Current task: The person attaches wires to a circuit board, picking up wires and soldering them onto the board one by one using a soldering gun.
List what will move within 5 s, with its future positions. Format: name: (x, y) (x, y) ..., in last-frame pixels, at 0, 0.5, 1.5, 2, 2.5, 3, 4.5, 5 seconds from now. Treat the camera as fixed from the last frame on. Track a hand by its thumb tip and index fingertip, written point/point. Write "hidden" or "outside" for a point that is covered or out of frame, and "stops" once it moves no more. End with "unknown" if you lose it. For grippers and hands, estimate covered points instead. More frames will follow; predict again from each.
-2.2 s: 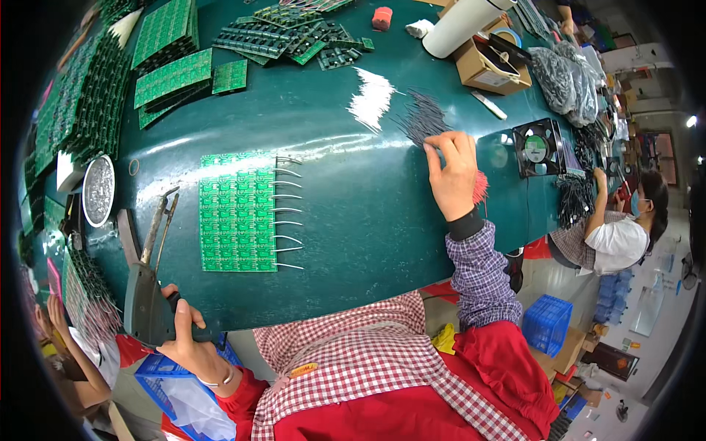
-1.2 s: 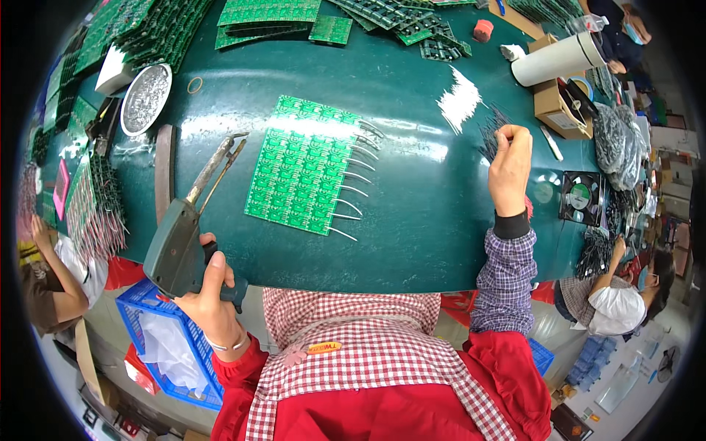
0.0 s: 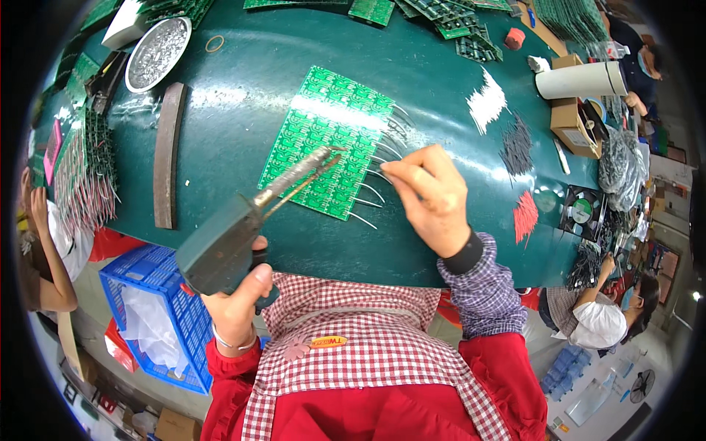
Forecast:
dark green soldering gun: (229, 232) (274, 250) (281, 252) (282, 252) (273, 257) (281, 253) (283, 256) (270, 257)
small bunch of black wires: (379, 166) (365, 174) stops
left hand: (261, 271)/(240, 233) (289, 279)/(279, 264) (294, 282)/(286, 264) (293, 279)/(285, 263) (288, 283)/(280, 265) (293, 279)/(286, 262) (293, 280)/(285, 264) (286, 280)/(275, 265)
right hand: (396, 176)/(395, 168) (378, 184)/(377, 178) stops

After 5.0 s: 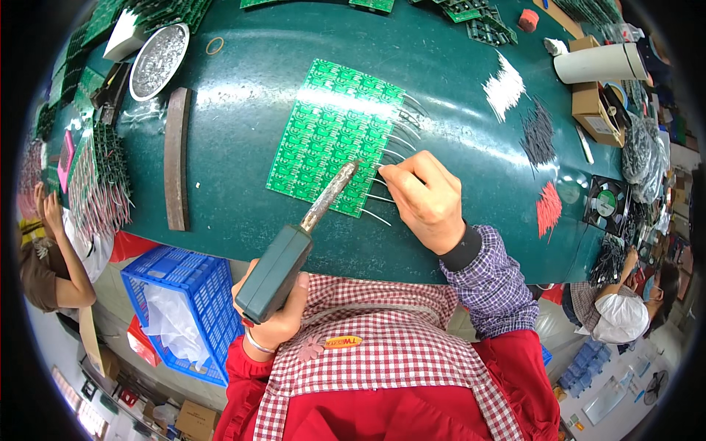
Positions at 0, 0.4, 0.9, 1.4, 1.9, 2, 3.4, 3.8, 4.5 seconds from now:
dark green soldering gun: (285, 255) (220, 231) (126, 166) (272, 248) (289, 253) (291, 251) (290, 253) (300, 250) (216, 222)
left hand: (301, 278)/(290, 263) (246, 253)/(227, 233) (169, 180)/(151, 166) (288, 279)/(275, 251) (304, 279)/(294, 261) (306, 277)/(297, 261) (305, 278)/(295, 261) (310, 278)/(303, 261) (239, 247)/(218, 225)

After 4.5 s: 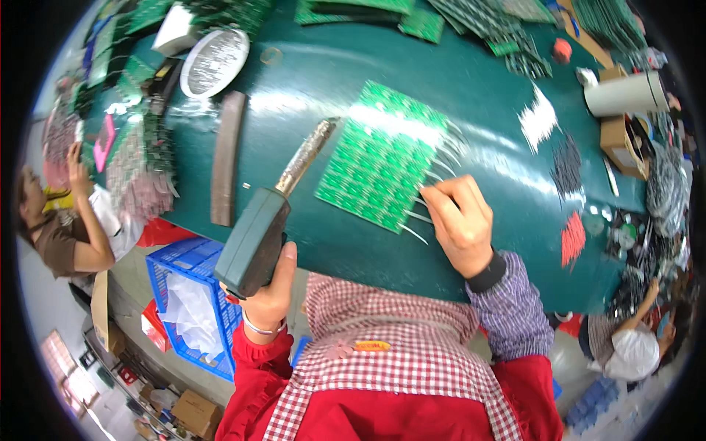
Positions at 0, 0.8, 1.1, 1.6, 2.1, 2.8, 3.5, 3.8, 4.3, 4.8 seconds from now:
dark green soldering gun: (261, 222) (241, 174) (290, 218) (320, 261) (325, 264) (326, 267) (321, 269) (320, 271) (320, 279) (325, 278)
small bunch of black wires: (419, 187) hidden hidden (413, 202) (411, 202) (413, 200) (412, 200) (411, 200) (407, 212) (408, 211)
left hand: (280, 248)/(264, 225) (278, 204)/(257, 175) (317, 247)/(306, 221) (334, 292)/(327, 273) (336, 293)/(331, 277) (336, 295)/(331, 280) (334, 295)/(328, 279) (333, 296)/(327, 280) (332, 303)/(325, 287) (333, 305)/(329, 291)
right hand: (434, 202)/(429, 191) (432, 197)/(431, 192) (430, 205)/(428, 201) (423, 209)/(423, 205) stops

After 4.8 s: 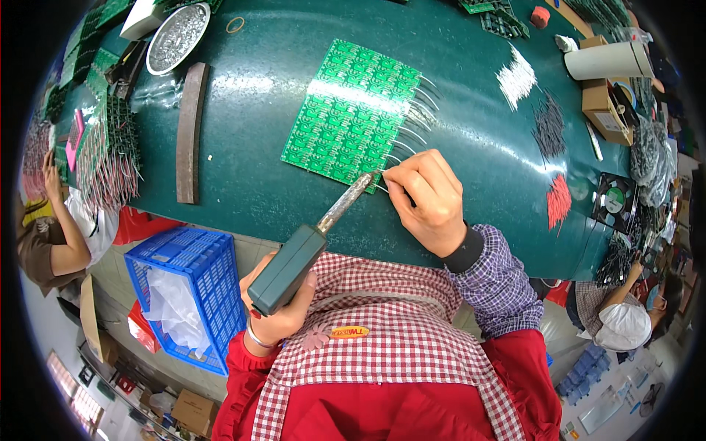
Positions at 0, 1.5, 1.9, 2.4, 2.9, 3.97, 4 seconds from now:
dark green soldering gun: (298, 251) (289, 256) (285, 255) (267, 247) (267, 249) (282, 261) (283, 262)
left hand: (310, 280)/(303, 265) (306, 281)/(297, 265) (307, 279)/(296, 262) (290, 268)/(278, 244) (288, 268)/(277, 245) (304, 283)/(295, 270) (305, 284)/(296, 271)

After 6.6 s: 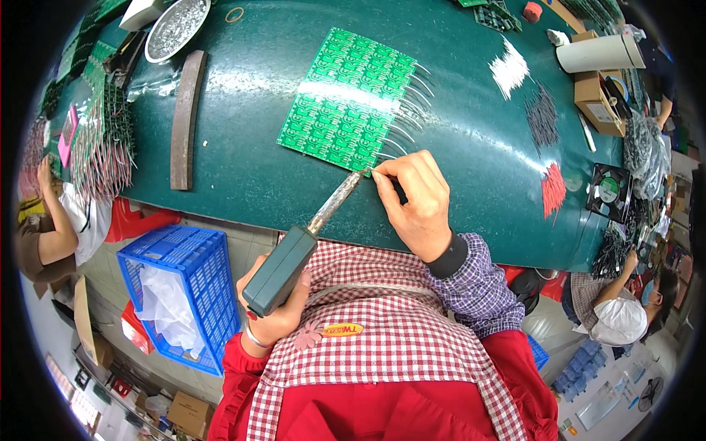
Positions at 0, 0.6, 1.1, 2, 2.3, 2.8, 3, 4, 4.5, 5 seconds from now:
dark green soldering gun: (290, 255) (281, 256) (272, 252) (238, 212) (236, 206) (240, 207) (238, 207) (247, 212) (250, 203) (301, 149)
small bunch of red wires: hidden hidden hidden hidden hidden (547, 171) (548, 172) (557, 174) (509, 132) (410, 77)
left hand: (302, 279)/(295, 265) (299, 279)/(290, 261) (297, 279)/(283, 250) (272, 234)/(261, 211) (269, 227)/(253, 201) (272, 227)/(262, 205) (270, 227)/(259, 206) (273, 232)/(259, 208) (280, 227)/(256, 195) (324, 194)/(302, 150)
right hand: (380, 174)/(385, 172) (380, 175)/(385, 173) (379, 176)/(386, 173) (554, 194)/(557, 193) (555, 197)/(558, 197) (550, 175)/(554, 176) (550, 175)/(555, 175) (560, 183)/(561, 179) (519, 139)/(516, 133) (421, 88)/(421, 76)

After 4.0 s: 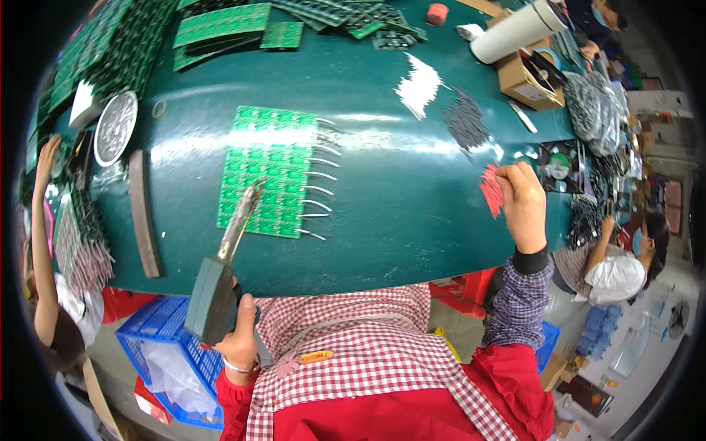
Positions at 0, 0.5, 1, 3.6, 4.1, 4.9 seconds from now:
dark green soldering gun: (213, 286) (213, 278) (237, 228) (259, 217) (241, 220) (211, 214)
small bunch of red wires: (495, 172) (431, 150) (320, 130) hidden hidden (320, 133)
left hand: (239, 297)/(222, 280) (242, 294)/(215, 270) (265, 262)/(236, 230) (274, 247)/(263, 233) (261, 245)/(246, 226) (237, 245)/(210, 221)
right hand: (500, 180)/(500, 176) (442, 154)/(437, 149) (333, 136)/(327, 127) unknown

